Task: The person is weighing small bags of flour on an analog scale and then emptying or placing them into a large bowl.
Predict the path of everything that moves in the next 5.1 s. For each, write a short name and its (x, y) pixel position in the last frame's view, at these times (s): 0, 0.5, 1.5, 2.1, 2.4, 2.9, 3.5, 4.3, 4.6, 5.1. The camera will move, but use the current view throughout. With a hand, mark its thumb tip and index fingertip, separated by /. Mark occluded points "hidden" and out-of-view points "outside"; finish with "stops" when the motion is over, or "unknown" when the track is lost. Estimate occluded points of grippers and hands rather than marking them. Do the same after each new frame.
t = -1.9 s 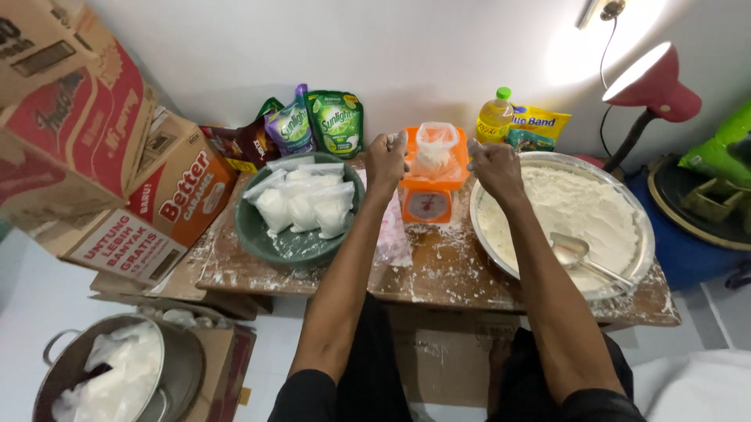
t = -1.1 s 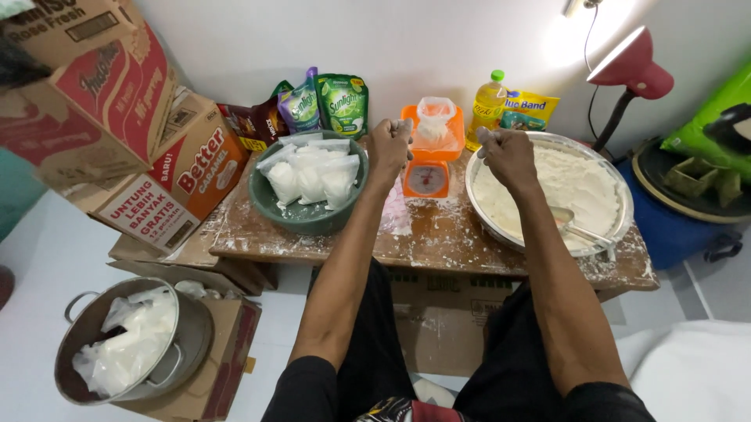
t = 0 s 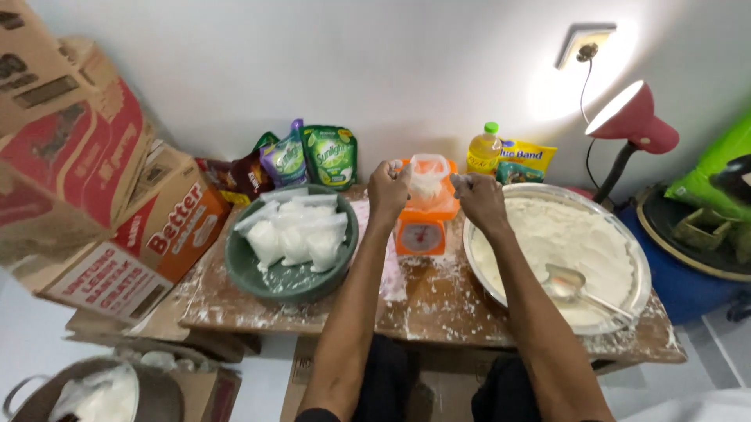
small clear plastic bag of flour: (427, 177) (431, 178) (480, 189) (522, 243) (535, 252) (533, 255) (538, 258) (549, 268) stops
metal scoop: (576, 290) (576, 290) (576, 290) (576, 290) (576, 290) (578, 291) (583, 284) (626, 281) (616, 283) (580, 270)
left hand: (408, 164)/(400, 166) (422, 157)/(418, 164) (472, 167)/(467, 170) (530, 221)/(525, 222) (539, 230)/(528, 232) (534, 234)/(529, 240) (536, 238)/(533, 244) (546, 250)/(543, 255) (544, 249)/(537, 259) (548, 256)/(545, 260)
right hand: (452, 177)/(453, 193) (442, 163)/(442, 182) (504, 178)/(497, 196) (555, 233)/(545, 246) (561, 246)/(552, 255) (593, 304)/(600, 302) (611, 296)/(604, 305) (647, 303)/(650, 306) (635, 303)/(643, 308) (606, 266)/(604, 282)

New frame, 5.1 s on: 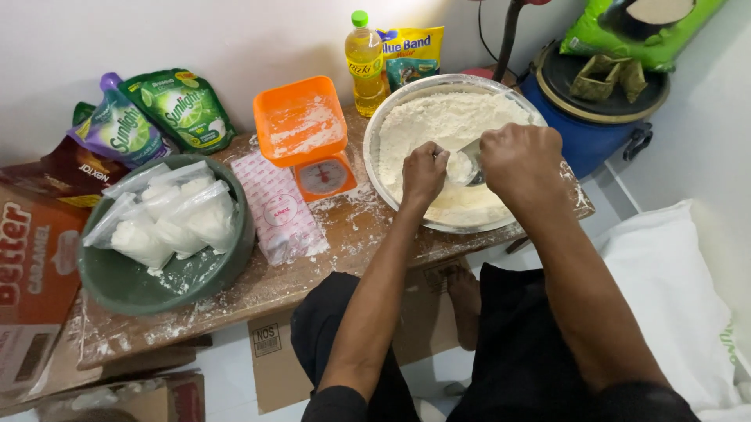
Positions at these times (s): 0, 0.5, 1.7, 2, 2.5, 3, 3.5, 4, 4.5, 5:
small clear plastic bag of flour: (458, 168) (452, 164) (454, 166) (456, 165) (444, 142) (390, 97) (286, 85) (293, 100) stops
metal scoop: (474, 162) (469, 158) (487, 173) (481, 175) stops
left hand: (447, 154)/(447, 159) (445, 153)/(443, 156) (445, 146)/(445, 150) (443, 143)/(444, 143) (429, 124)/(419, 117) (363, 78)/(354, 74) (258, 62)/(249, 60) (264, 83)/(262, 87) (231, 89)/(239, 101) (241, 147)/(249, 150)
right hand: (498, 149)/(501, 166) (501, 151)/(497, 169) (495, 163)/(504, 161) (477, 153)/(469, 165) (472, 131)/(462, 145) (416, 78)/(410, 101) (302, 58)/(303, 77) (306, 81)/(304, 95) (302, 82)/(314, 107) (337, 128)/(346, 148)

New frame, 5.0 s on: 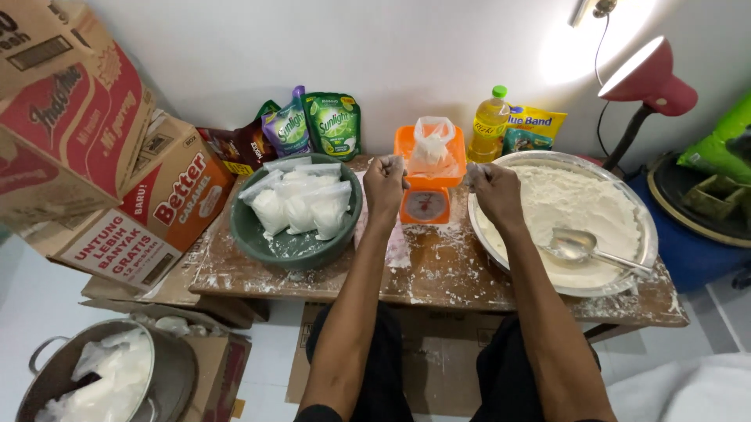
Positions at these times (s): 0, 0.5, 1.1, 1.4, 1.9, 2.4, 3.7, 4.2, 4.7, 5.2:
small clear plastic bag of flour: (433, 143) (433, 143) (433, 143) (433, 143) (433, 143) (434, 141) (514, 166) (541, 214) (541, 229) (535, 228)
left hand: (399, 159)/(401, 163) (400, 185)/(400, 186) (397, 178)/(399, 180) (404, 148)/(405, 153) (425, 124)/(418, 131) (420, 127)/(421, 134) (508, 138)/(504, 146) (537, 188)/(527, 196) (547, 214)/(540, 214) (537, 209)/(535, 212)
right hand: (472, 168)/(472, 185) (477, 191)/(471, 203) (477, 184)/(470, 197) (474, 164)/(468, 178) (459, 127)/(457, 144) (447, 133)/(443, 145) (537, 147)/(531, 163) (567, 206)/(562, 217) (564, 215)/(559, 225) (614, 248)/(612, 251)

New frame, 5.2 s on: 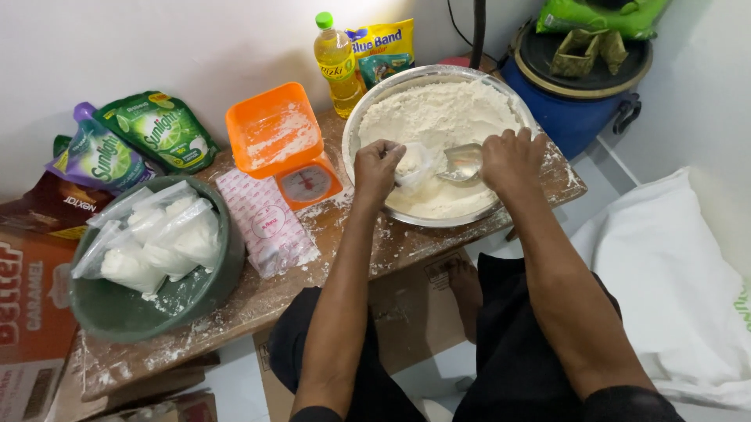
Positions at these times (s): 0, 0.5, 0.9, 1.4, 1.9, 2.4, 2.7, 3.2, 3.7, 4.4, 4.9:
small clear plastic bag of flour: (413, 165) (414, 165) (431, 165) (433, 165) (430, 166) (433, 167) (430, 170) (430, 167) (427, 168) (424, 152) (417, 138)
metal scoop: (468, 164) (462, 161) (481, 151) (483, 157) (445, 159) (496, 143) (476, 161) (468, 159) (462, 163) stops
left hand: (402, 147)/(403, 150) (404, 148)/(404, 150) (418, 147)/(419, 151) (419, 148)/(419, 162) (421, 153)/(421, 156) (418, 156)/(420, 156) (413, 154)/(415, 153) (418, 152)/(418, 152) (416, 161)/(412, 148) (406, 130)/(403, 131) (400, 123)/(403, 125)
right hand: (492, 154)/(493, 157) (486, 159)/(484, 169) (510, 154)/(509, 161) (496, 167)/(513, 181) (468, 156)/(468, 164) (530, 136)/(529, 150) (505, 153)/(501, 164) (497, 153)/(494, 164) (430, 158)/(438, 158) (434, 133)/(442, 141) (428, 115)/(430, 122)

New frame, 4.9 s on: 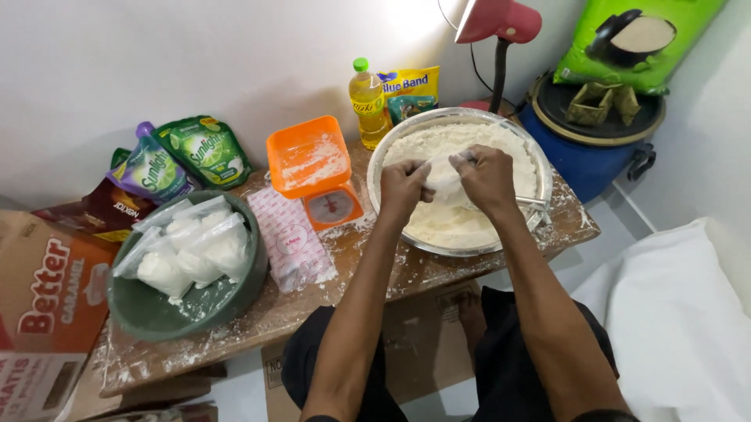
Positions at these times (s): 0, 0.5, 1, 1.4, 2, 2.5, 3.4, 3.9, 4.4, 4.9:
small clear plastic bag of flour: (442, 177) (426, 158) (318, 127) (297, 147) (295, 147) (295, 147) (295, 147) (295, 147) (295, 147) (298, 142)
left hand: (428, 163)/(430, 165) (407, 131)/(405, 132) (279, 96)/(282, 100) (262, 124)/(266, 129) (226, 121)/(238, 135) (228, 194)/(243, 205) (253, 231)/(268, 240) (237, 197)/(254, 213) (247, 144)/(253, 148) (264, 127)/(267, 134)
right hand: (455, 157)/(455, 163) (442, 134)/(444, 143) (321, 94)/(328, 104) (296, 121)/(301, 129) (300, 111)/(313, 136) (343, 161)/(347, 177) (359, 203)/(359, 219) (341, 188)/(341, 203) (318, 133)/(318, 150) (301, 120)/(311, 148)

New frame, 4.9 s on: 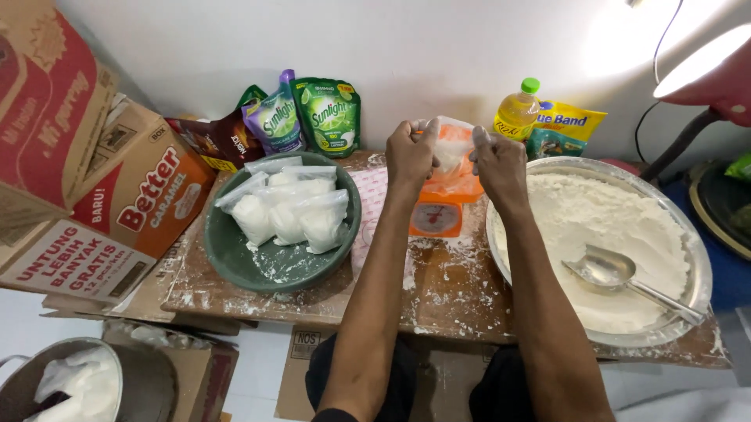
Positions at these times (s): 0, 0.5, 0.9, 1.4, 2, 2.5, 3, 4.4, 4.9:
small clear plastic bag of flour: (452, 147) (451, 147) (476, 141) (543, 191) (579, 256) (585, 271) (579, 266) stops
metal scoop: (618, 275) (618, 275) (618, 275) (618, 275) (618, 275) (618, 275) (626, 282) (631, 277) (699, 277)
left hand: (438, 123)/(431, 129) (432, 128)/(438, 140) (456, 118)/(463, 121) (546, 164)/(531, 173) (597, 235)/(589, 230) (602, 255)/(591, 257) (587, 248)/(581, 251) (591, 248)/(584, 251) (582, 245)/(577, 247)
right hand: (475, 128)/(469, 159) (473, 131)/(465, 148) (508, 126)/(497, 144) (587, 173)/(572, 198) (620, 240)/(612, 259) (614, 262)/(609, 271) (655, 294)/(648, 302) (670, 278)/(663, 288) outside/(748, 319)

